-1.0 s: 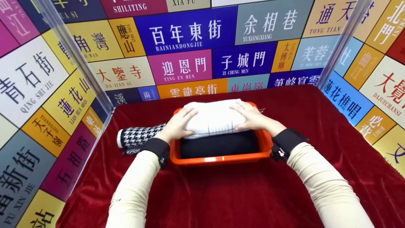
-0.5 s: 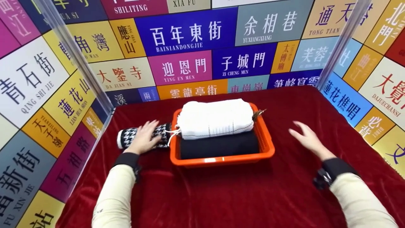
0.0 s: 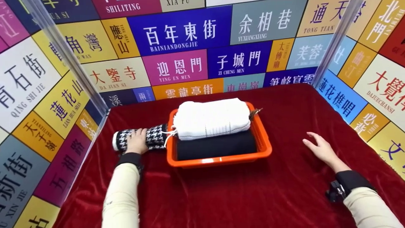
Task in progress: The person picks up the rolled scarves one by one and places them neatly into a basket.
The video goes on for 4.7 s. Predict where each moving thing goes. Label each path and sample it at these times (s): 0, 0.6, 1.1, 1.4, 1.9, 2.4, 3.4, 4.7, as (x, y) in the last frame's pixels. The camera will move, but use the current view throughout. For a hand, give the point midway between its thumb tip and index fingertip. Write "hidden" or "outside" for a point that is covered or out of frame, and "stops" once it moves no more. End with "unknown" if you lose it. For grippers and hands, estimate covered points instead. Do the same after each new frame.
rolled black-and-white houndstooth scarf: (140, 139) (139, 141) (139, 141) (139, 141) (139, 143) (139, 143) (158, 130) (219, 188)
left hand: (151, 136) (152, 137) (152, 135) (150, 135) (153, 141) (152, 138) (175, 127) (239, 187)
right hand: (309, 133) (310, 133) (310, 133) (312, 133) (312, 133) (312, 134) (308, 125) (290, 129)

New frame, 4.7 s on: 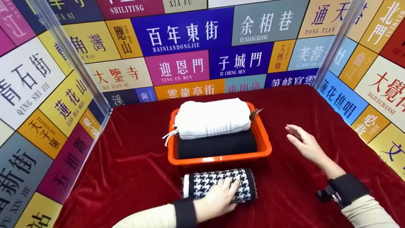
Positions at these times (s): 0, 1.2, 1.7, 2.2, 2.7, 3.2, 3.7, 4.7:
rolled black-and-white houndstooth scarf: (219, 186) (218, 187) (218, 187) (218, 176) (219, 138) (220, 135) (218, 141) hidden
left hand: (240, 186) (206, 185) (204, 184) (201, 171) (207, 135) (216, 133) (214, 144) unknown
right hand: (290, 128) (237, 184) (237, 182) (237, 170) (240, 136) (235, 135) (232, 144) unknown

